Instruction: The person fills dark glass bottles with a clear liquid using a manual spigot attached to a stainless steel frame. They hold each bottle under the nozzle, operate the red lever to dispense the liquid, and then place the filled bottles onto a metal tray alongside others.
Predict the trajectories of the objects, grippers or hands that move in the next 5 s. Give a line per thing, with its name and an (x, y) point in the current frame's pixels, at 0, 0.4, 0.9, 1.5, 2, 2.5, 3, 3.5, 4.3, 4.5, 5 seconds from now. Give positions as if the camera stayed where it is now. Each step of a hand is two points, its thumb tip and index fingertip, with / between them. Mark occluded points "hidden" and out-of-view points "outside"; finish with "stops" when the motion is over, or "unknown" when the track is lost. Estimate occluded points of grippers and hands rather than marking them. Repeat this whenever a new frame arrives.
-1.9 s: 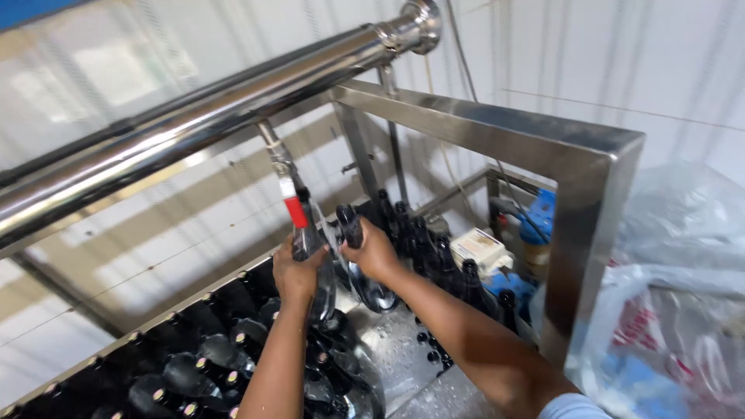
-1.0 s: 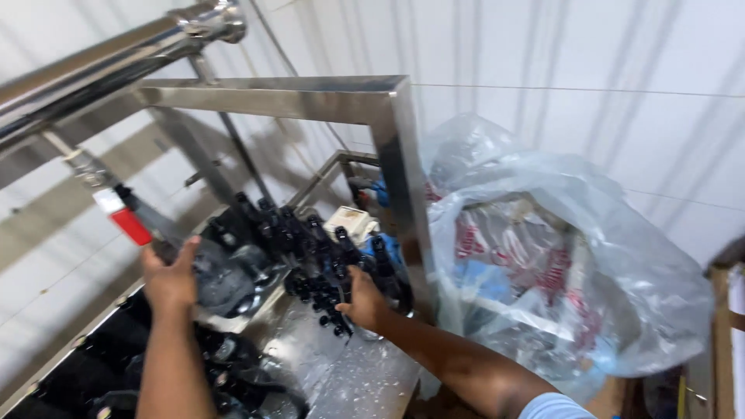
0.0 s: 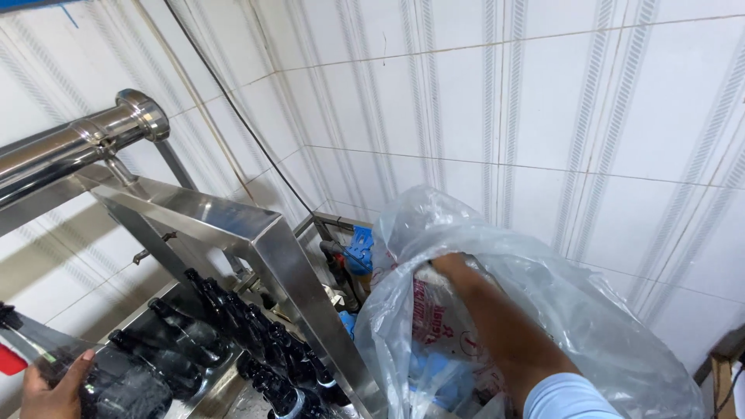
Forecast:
dark-necked glass bottle: (99, 375) (102, 382) (104, 386) outside (75, 363) (90, 386) (80, 396) (77, 406) (88, 398) stops
dark-necked glass bottle: hidden hidden (479, 311) outside outside outside outside outside outside outside outside
left hand: (92, 350)/(69, 356) (94, 345)/(66, 353) (101, 335)/(60, 355) (24, 383)/(48, 348) (92, 376)/(103, 373) (99, 400)/(66, 367) outside outside outside outside outside
right hand: (424, 285)/(427, 284) (439, 283)/(439, 274) (482, 289)/(486, 275) outside/(113, 414) outside/(69, 400) (25, 376)/(59, 343) (28, 373)/(47, 348) (27, 374)/(45, 350) (22, 369)/(54, 341) (19, 374)/(51, 347) (25, 372)/(58, 346)

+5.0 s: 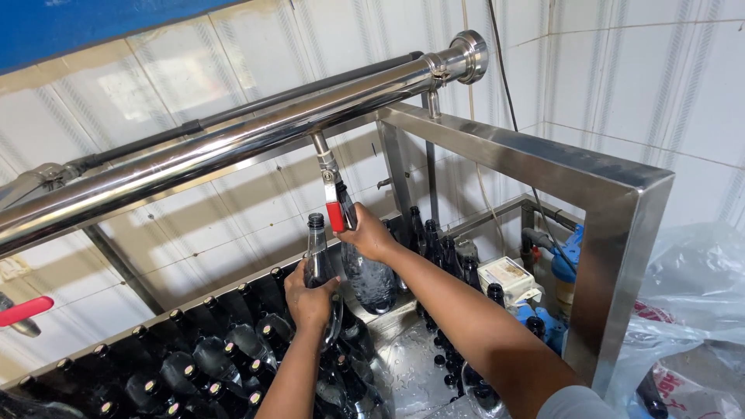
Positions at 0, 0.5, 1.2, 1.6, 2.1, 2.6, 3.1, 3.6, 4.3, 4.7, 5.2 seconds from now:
dark-necked glass bottle: (368, 265) (368, 267) (401, 263) (382, 269) (407, 367) (509, 408) outside outside outside outside hidden
dark-necked glass bottle: (322, 289) (320, 282) (341, 274) (325, 276) (367, 258) (363, 265) (358, 273) (354, 271) (364, 269) (365, 278) (382, 264)
dark-necked glass bottle: hidden hidden hidden hidden hidden hidden hidden (669, 392) (408, 373) (363, 336) (355, 318)
left hand: (339, 279)/(307, 261) (337, 275)/(305, 258) (357, 265)/(327, 245) (341, 272)/(312, 252) (372, 245)/(355, 231) (374, 258)/(344, 231) (366, 257)/(341, 235) (362, 255)/(340, 239) (363, 247)/(347, 231) (331, 255)/(349, 223) (372, 271)/(349, 229)
right hand: (333, 232)/(350, 223) (329, 231)/(341, 221) (369, 238)/(379, 218) (351, 243)/(360, 222) (385, 350)/(394, 339) (488, 394)/(505, 385) outside/(643, 414) (703, 395)/(707, 404) (383, 309)/(398, 282) (340, 272)/(357, 249) (354, 223)/(368, 220)

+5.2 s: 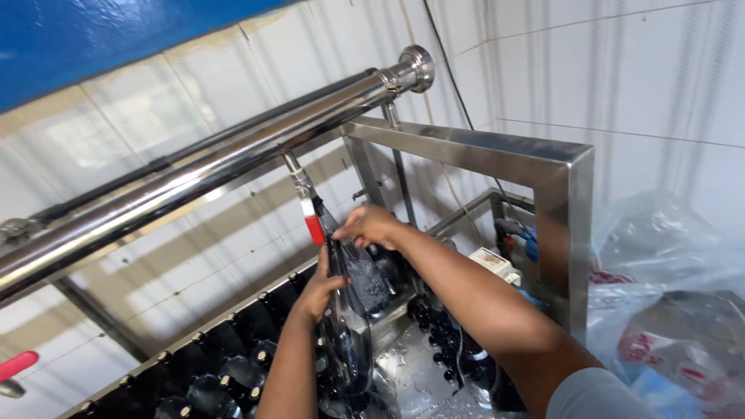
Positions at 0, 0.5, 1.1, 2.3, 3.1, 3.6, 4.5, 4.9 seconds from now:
dark-necked glass bottle: (364, 270) (358, 273) (354, 278) (353, 277) (355, 276) (352, 278) (363, 275) (390, 256)
dark-necked glass bottle: (346, 326) (366, 355) outside (395, 404) (333, 349) (317, 338) (317, 300) (335, 283)
left hand: (356, 278)/(329, 242) (358, 298)/(322, 274) (423, 391)/(403, 386) (397, 371)/(385, 375) (315, 286)/(295, 306) (325, 288)/(300, 283) (328, 261)/(306, 251) (337, 237)/(312, 232)
right hand: (333, 235)/(346, 231) (313, 238)/(317, 231) (314, 240)/(324, 228) (315, 245)/(322, 232) (313, 244)/(322, 234) (312, 247)/(320, 233) (329, 254)/(327, 236) (358, 241)/(366, 209)

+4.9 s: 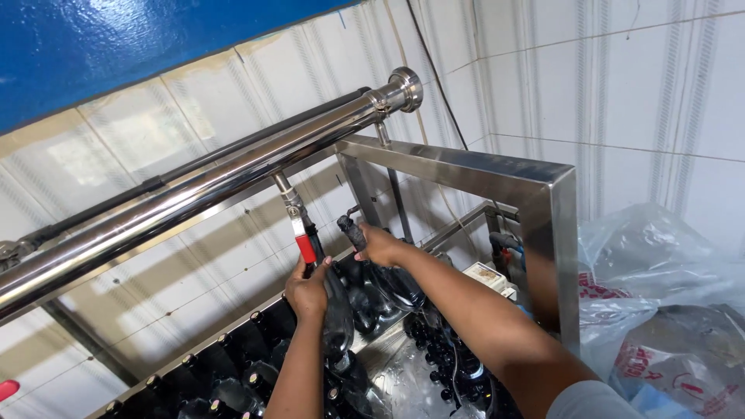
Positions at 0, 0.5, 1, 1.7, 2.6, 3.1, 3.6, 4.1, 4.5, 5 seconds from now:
dark-necked glass bottle: (388, 274) (368, 285) (376, 308) (407, 348) stops
dark-necked glass bottle: (332, 303) (318, 308) (332, 289) (345, 291) (345, 293) (355, 289) stops
left hand: (334, 256)/(308, 251) (323, 269)/(300, 260) (337, 255)/(312, 245) (347, 260)/(324, 244) (347, 263)/(325, 249) (352, 249)/(334, 239) (354, 250)/(333, 235) (350, 250)/(328, 235) stops
right hand: (354, 259)/(362, 226) (333, 269)/(334, 251) (346, 293)/(356, 265) (408, 356)/(422, 347) (425, 371)/(430, 367) (331, 237)/(330, 233) (320, 245)/(316, 244) (318, 249)/(313, 251) stops

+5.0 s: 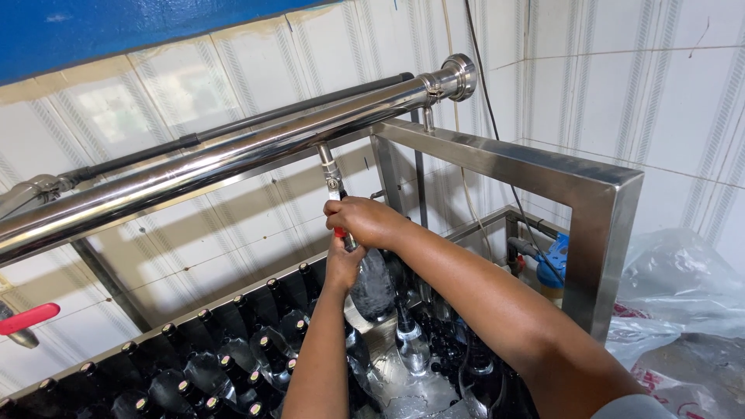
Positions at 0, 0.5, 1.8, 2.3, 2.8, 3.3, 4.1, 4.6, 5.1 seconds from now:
dark-necked glass bottle: (370, 277) (370, 277) (371, 279) (370, 278) (371, 281) (370, 275) (367, 288) (366, 310) (326, 351)
red spigot lever: (338, 225) (338, 226) (338, 228) (339, 227) (327, 230) (305, 219) (290, 199) stops
left hand: (370, 241)/(350, 219) (371, 240)/(348, 218) (372, 240)/(350, 221) (371, 239)/(348, 219) (373, 240)/(348, 222) (374, 234)/(350, 220) (374, 259)/(354, 242) (372, 285)/(348, 264) (327, 329)/(296, 289)
right hand: (342, 231)/(334, 233) (342, 233)/(334, 233) (342, 235)/(334, 235) (338, 218)/(343, 223) (329, 227)/(331, 225) (315, 224)/(315, 214) (296, 209)/(305, 197) (336, 238)/(333, 241) (290, 298)/(287, 276)

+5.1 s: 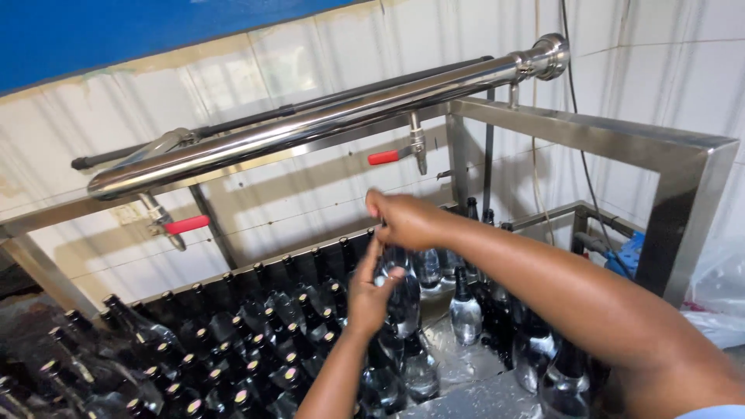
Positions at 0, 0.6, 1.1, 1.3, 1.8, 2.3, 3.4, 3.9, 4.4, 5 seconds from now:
dark-necked glass bottle: (464, 311) (464, 311) (464, 311) (464, 311) (464, 311) (464, 311) (462, 303) (440, 264) (391, 295) (382, 312)
dark-necked glass bottle: (399, 291) (353, 298) (379, 321) (371, 321) (444, 318) (405, 400) stops
left hand: (405, 270)/(381, 233) (307, 314)/(294, 296) (317, 335)/(332, 330) (297, 331)/(305, 322) (412, 394)/(375, 317) (419, 395)/(390, 327) (415, 390)/(397, 336) (337, 304)/(333, 297) (324, 302)/(341, 292) (321, 318)/(321, 310)
right hand: (377, 238)/(377, 219) (434, 220)/(420, 242) (462, 233)/(443, 235) (455, 242)/(446, 251) (496, 230)/(505, 239) (386, 363)/(390, 358) (457, 275)/(456, 265) (455, 231)/(448, 206) (488, 227)/(473, 234) (461, 246)/(466, 253)

